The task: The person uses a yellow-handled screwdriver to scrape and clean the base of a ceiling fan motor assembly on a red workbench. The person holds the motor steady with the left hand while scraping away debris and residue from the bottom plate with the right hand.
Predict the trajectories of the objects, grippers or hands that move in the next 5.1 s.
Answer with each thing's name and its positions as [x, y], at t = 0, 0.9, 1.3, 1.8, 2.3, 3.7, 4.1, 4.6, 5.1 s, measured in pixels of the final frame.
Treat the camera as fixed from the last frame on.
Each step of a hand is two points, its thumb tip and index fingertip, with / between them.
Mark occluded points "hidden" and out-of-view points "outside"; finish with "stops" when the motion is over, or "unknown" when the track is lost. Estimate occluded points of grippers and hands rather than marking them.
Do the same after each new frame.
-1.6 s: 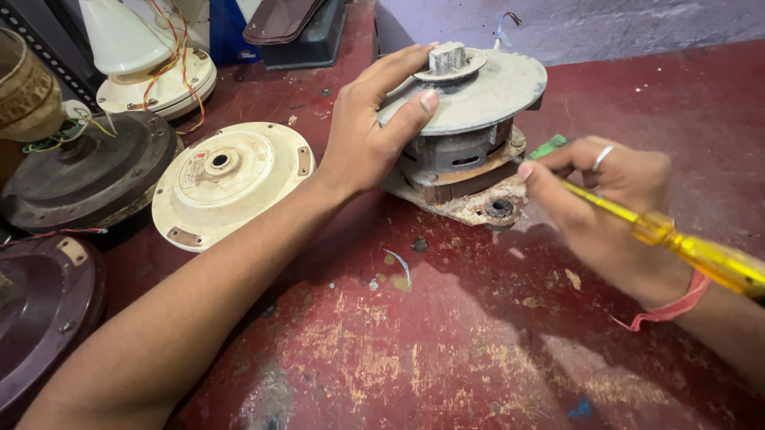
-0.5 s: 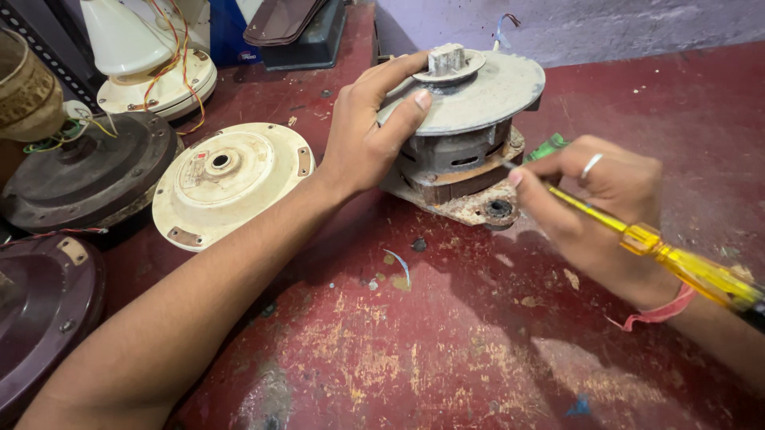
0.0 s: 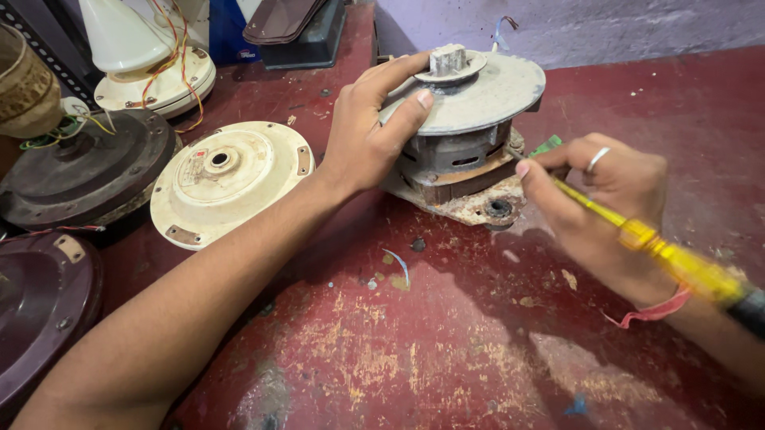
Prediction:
yellow-handled screwdriver: [638, 234] [622, 254] [620, 256] [616, 259] [635, 239] [648, 224] [644, 231] [641, 236] [652, 225]
right hand: [532, 165]/[538, 170] [510, 178]/[517, 181] [512, 183]/[520, 178] [509, 183]/[517, 179] [528, 164]/[533, 166] [530, 168]/[529, 170] [529, 172]/[528, 173] [520, 172]/[527, 180] [534, 168]/[536, 172]

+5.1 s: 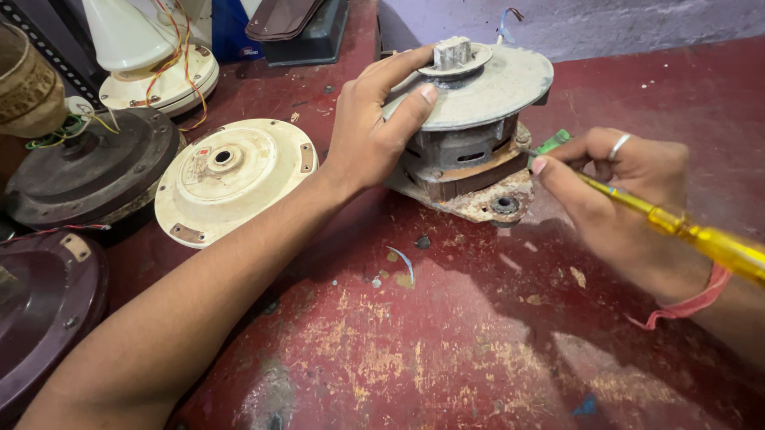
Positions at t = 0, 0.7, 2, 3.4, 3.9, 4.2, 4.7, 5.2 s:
yellow-handled screwdriver: [666, 221] [668, 231] [698, 186] [695, 194] [688, 218] [668, 218] [675, 227] [685, 211]
left hand: [428, 97]/[435, 49] [428, 97]/[432, 49] [428, 94]/[432, 50] [421, 91]/[428, 42] [416, 89]/[416, 41] [524, 264]/[502, 251] [522, 287]/[556, 269] [517, 275]/[552, 263]
right hand: [544, 162]/[545, 167] [547, 163]/[546, 171] [548, 144]/[544, 162] [604, 144]/[592, 147] [571, 142]/[584, 132] [544, 159]/[555, 144] [539, 162]/[544, 153] [538, 151]/[540, 146]

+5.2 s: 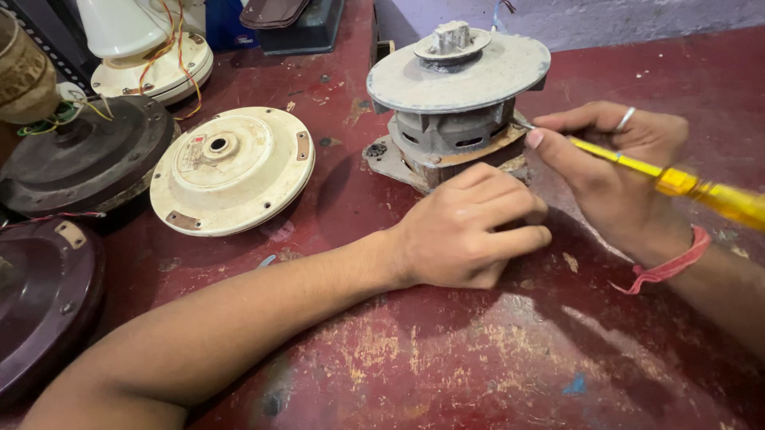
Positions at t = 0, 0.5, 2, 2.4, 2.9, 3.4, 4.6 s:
yellow-handled screwdriver: [675, 182] [681, 171] [683, 128] [694, 122] [648, 180] [607, 241] [595, 247]
left hand: [509, 249]/[544, 235] [392, 123]/[370, 96] [383, 86]/[398, 87] [383, 87]/[396, 89] [387, 85]/[396, 83] stops
right hand: [532, 126]/[534, 120] [535, 131]/[534, 125] [528, 133]/[524, 122] [531, 126]/[527, 112] [504, 149]/[505, 142] [503, 160]/[506, 155] [494, 159]/[502, 165]

